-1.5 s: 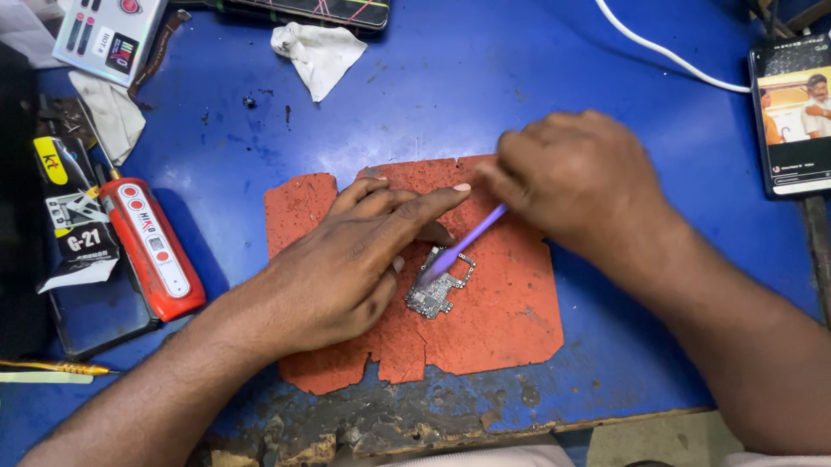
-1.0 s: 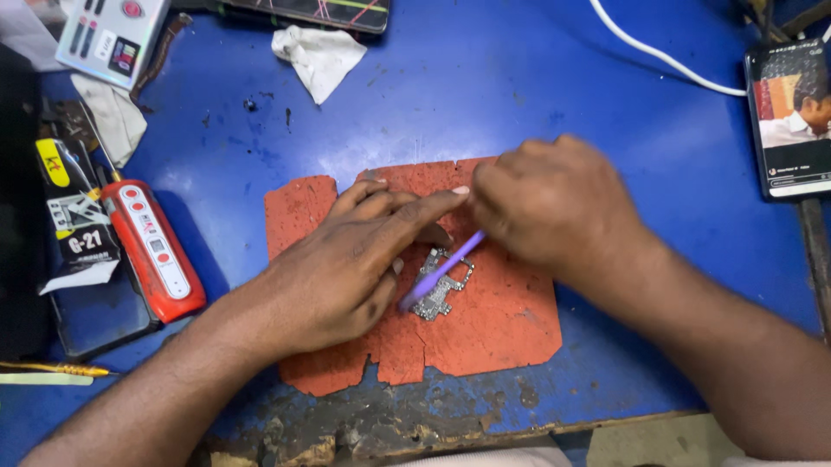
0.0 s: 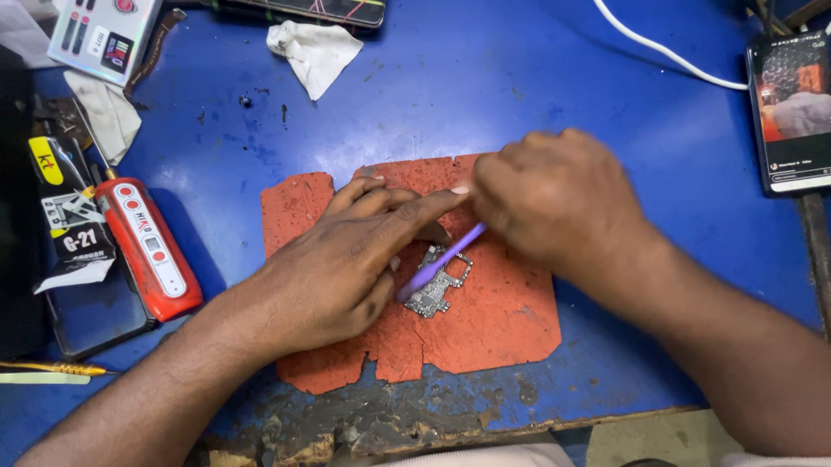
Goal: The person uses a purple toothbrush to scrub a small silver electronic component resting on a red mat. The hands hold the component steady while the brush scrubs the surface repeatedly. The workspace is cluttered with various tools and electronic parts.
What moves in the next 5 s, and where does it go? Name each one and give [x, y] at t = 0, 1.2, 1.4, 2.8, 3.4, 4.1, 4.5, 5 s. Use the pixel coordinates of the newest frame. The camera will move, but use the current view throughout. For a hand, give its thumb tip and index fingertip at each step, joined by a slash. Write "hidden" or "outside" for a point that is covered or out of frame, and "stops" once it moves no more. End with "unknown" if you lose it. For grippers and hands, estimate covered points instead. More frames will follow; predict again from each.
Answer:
purple toothbrush: [474, 233] [497, 207] [470, 244] [480, 234] [473, 243] [474, 242] [481, 233] [492, 215]

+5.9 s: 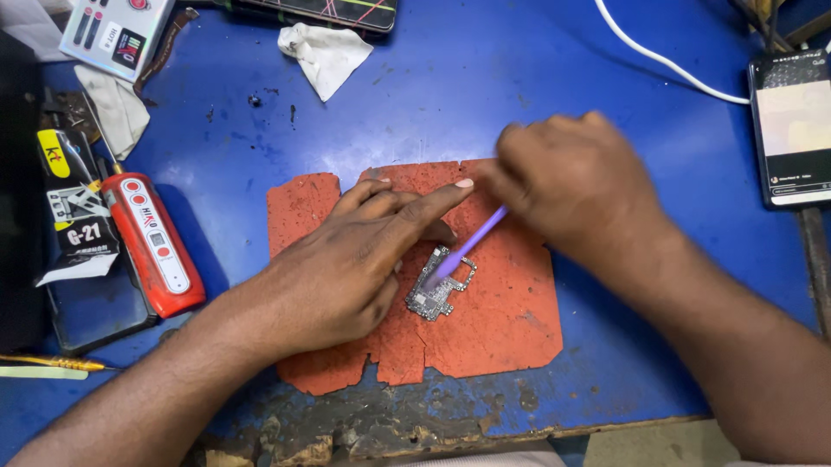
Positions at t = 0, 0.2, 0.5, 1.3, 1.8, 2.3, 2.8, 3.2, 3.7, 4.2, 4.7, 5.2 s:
purple toothbrush: [495, 218] [482, 231] [485, 223] [479, 233] [487, 217] [476, 237] [497, 213] [489, 224] [484, 231] [498, 217] [484, 248] [503, 223]

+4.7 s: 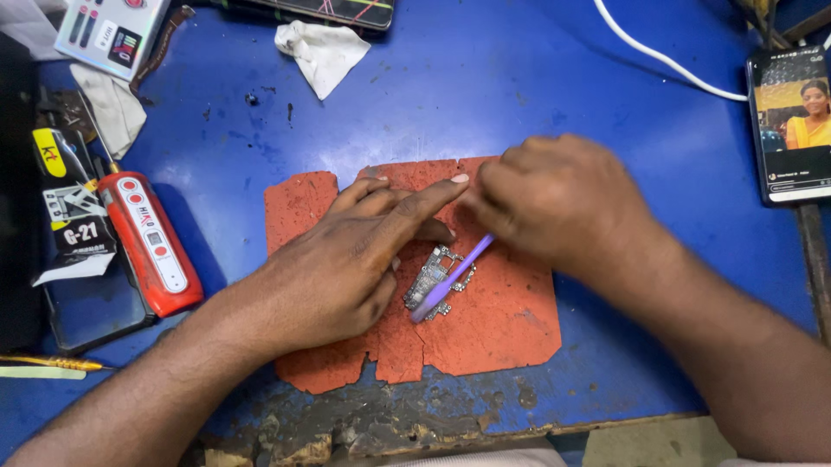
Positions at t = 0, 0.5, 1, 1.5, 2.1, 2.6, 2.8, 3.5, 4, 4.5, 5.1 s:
purple toothbrush: [482, 246] [501, 221] [478, 254] [500, 214] [490, 218] [483, 226] [493, 215] [499, 213] [478, 234] [486, 229] [471, 247]
left hand: [390, 263]/[454, 170] [396, 263]/[454, 173] [391, 264]/[453, 176] [402, 263]/[457, 179] [412, 263]/[455, 177] [395, 264]/[458, 178] [400, 261]/[460, 176] [388, 265]/[456, 181] [392, 262]/[457, 176] [391, 266]/[457, 177] [407, 258]/[461, 176]
right hand: [473, 195]/[508, 188] [478, 181]/[515, 183] [473, 200]/[504, 194] [475, 178]/[519, 182] [485, 177]/[521, 179] [481, 179]/[512, 179] [479, 174]/[515, 175] [484, 175]/[523, 179] [470, 187]/[510, 186] [483, 187]/[518, 186] [476, 188]/[508, 187]

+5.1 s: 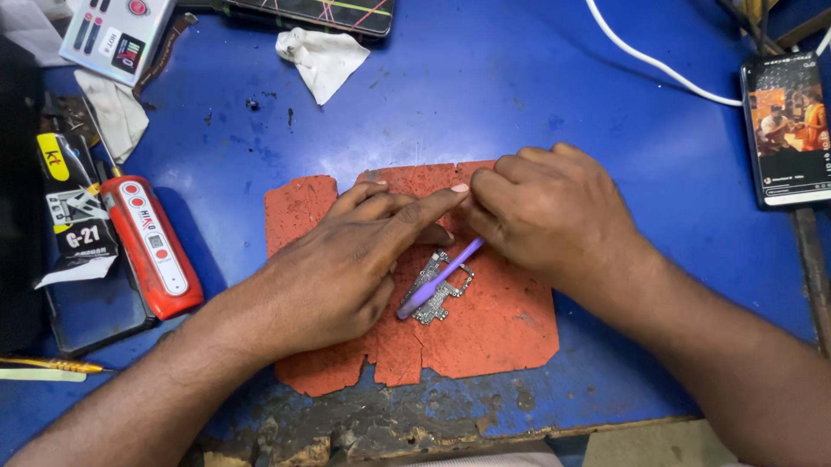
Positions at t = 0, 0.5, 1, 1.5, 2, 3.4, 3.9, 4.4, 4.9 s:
purple toothbrush: [470, 249] [501, 216] [475, 258] [503, 221] [475, 257] [471, 243] [502, 211] [465, 269] [492, 216]
left hand: [406, 259]/[460, 178] [392, 265]/[459, 184] [391, 264]/[459, 179] [392, 265]/[460, 183] [393, 260]/[457, 176] [387, 264]/[456, 178] [403, 262]/[460, 181] [402, 292]/[456, 189] [394, 263]/[453, 183]
right hand: [475, 191]/[507, 190] [485, 178]/[521, 181] [465, 198]/[504, 198] [485, 187]/[520, 187] [471, 199]/[511, 196] [481, 189]/[510, 189] [480, 174]/[516, 177] [474, 204]/[506, 209] [470, 182]/[511, 188]

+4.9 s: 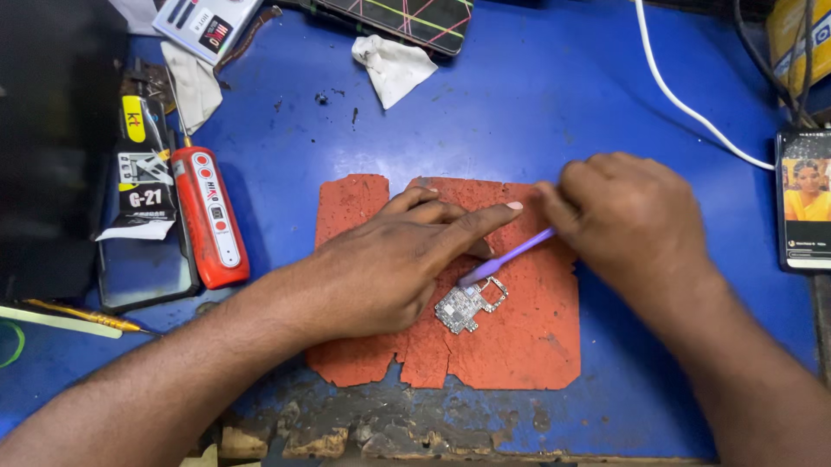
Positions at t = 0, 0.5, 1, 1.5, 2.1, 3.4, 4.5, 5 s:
purple toothbrush: [540, 237] [512, 264] [525, 270] [480, 342] [408, 245] [410, 234] [418, 247] [433, 266]
left hand: [441, 269]/[516, 201] [431, 277]/[503, 198] [446, 215]/[486, 168] [486, 345]/[511, 335] [412, 254]/[423, 263] [421, 255]/[440, 258] [429, 276]/[453, 268] [440, 281]/[457, 278]
right hand: [523, 203]/[563, 214] [515, 213]/[550, 218] [528, 210]/[558, 218] [511, 234]/[503, 233] [511, 222]/[530, 204] [497, 248]/[500, 230] stops

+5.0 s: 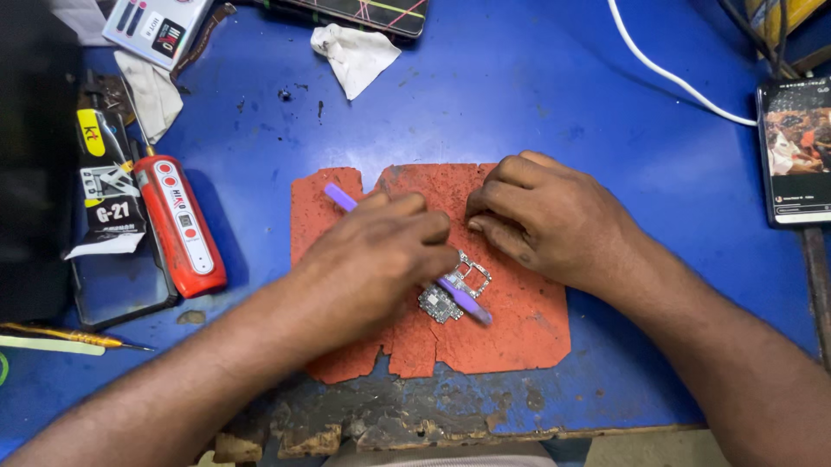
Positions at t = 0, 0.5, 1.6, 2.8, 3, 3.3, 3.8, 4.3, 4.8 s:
purple toothbrush: [409, 254] [385, 234] [370, 226] [374, 231] [383, 241] [385, 238] [401, 250] [385, 234] [382, 234]
left hand: [417, 269]/[434, 264] [382, 269]/[407, 259] [392, 263]/[405, 255] [388, 263]/[401, 259] [402, 262]/[419, 265] [403, 257]/[420, 260] [412, 274]/[418, 264] [399, 266]/[422, 256] [400, 263]/[426, 253]

